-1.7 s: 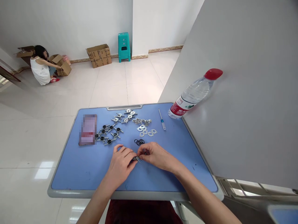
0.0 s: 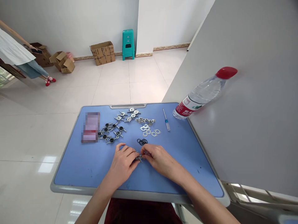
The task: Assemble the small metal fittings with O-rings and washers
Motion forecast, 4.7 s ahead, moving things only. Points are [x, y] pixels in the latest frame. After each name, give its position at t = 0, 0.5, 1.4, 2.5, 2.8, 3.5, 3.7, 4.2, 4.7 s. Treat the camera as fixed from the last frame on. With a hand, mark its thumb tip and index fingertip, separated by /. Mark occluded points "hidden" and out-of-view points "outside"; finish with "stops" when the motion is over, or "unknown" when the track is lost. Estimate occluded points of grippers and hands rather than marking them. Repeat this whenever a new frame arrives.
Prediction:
small screwdriver: hidden hidden hidden hidden hidden [152, 146] [146, 152] [146, 151] [141, 155]
right hand: [145, 155]/[141, 157] [147, 155]/[141, 160] [146, 156]/[141, 159] [150, 157]/[146, 163] [149, 158]/[145, 165] [148, 142]/[149, 151] [144, 146]/[144, 153] [141, 151]/[143, 157] [141, 156]/[138, 161]

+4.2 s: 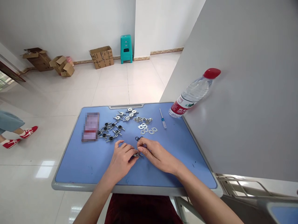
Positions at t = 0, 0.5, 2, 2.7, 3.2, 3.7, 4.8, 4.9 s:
small screwdriver: [143, 146] [139, 149] [140, 149] [140, 148] [140, 149] [142, 148] [153, 137] [154, 138]
left hand: [137, 154]/[139, 154] [137, 154]/[139, 154] [137, 155]/[139, 154] [137, 155]/[139, 154] [137, 155]/[139, 155] [136, 154]/[138, 154] [134, 155]/[137, 146] [133, 154]/[136, 149]
right hand: [138, 146]/[140, 152] [138, 151]/[136, 156] [141, 149]/[133, 147] [141, 148]/[134, 144] [140, 151]/[132, 147] [140, 150]/[139, 152] [153, 131]/[149, 130] [153, 130]/[149, 130]

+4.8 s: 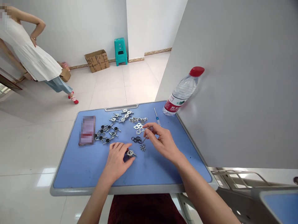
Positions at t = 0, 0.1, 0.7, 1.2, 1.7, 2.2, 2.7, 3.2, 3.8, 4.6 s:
small screwdriver: [146, 136] [147, 137] [146, 134] [149, 142] [150, 140] [150, 138] [146, 142] [140, 146] hidden hidden
left hand: [131, 155]/[133, 146] [130, 155]/[132, 150] [131, 153]/[132, 154] stops
right hand: [146, 130]/[143, 129] [146, 130]/[143, 130] [145, 134]/[141, 135] [151, 142]/[148, 146] [148, 141]/[147, 145] [150, 138]/[147, 141] [148, 140]/[147, 143] [138, 146]/[134, 151] [134, 151]/[132, 155] [135, 151]/[134, 154]

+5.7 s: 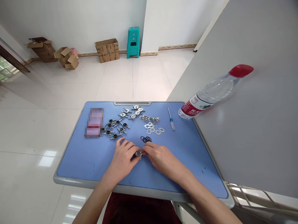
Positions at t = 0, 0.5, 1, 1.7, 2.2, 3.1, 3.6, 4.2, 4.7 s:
right hand: [149, 151]/[144, 156] [146, 151]/[143, 156] [144, 152]/[144, 152] [150, 142]/[147, 148] [147, 146]/[146, 152] [145, 153]/[139, 150] [146, 151]/[140, 148] [147, 151]/[142, 150] [147, 151]/[140, 146]

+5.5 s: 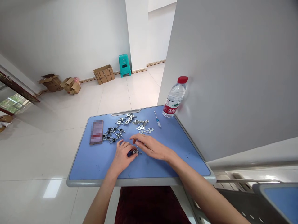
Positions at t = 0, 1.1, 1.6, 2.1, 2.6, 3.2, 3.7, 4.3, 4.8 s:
right hand: [135, 143]/[129, 142] [136, 144]/[130, 143] [136, 143]/[133, 143] [136, 142]/[135, 144] [137, 141]/[131, 142] [137, 140]/[135, 144] [136, 144]/[132, 147] [136, 142]/[135, 146] [135, 145]/[127, 142]

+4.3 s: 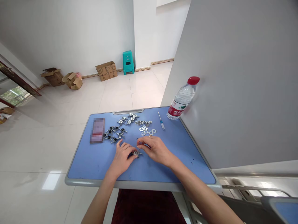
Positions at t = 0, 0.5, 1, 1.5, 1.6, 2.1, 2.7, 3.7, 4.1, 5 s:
right hand: [139, 144]/[138, 147] [138, 147]/[130, 143] [139, 143]/[136, 147] [137, 145]/[133, 145] [136, 148]/[130, 148] [137, 146]/[137, 149] [135, 148]/[136, 151] [136, 148]/[133, 149] [134, 150]/[131, 153] [134, 149]/[126, 147]

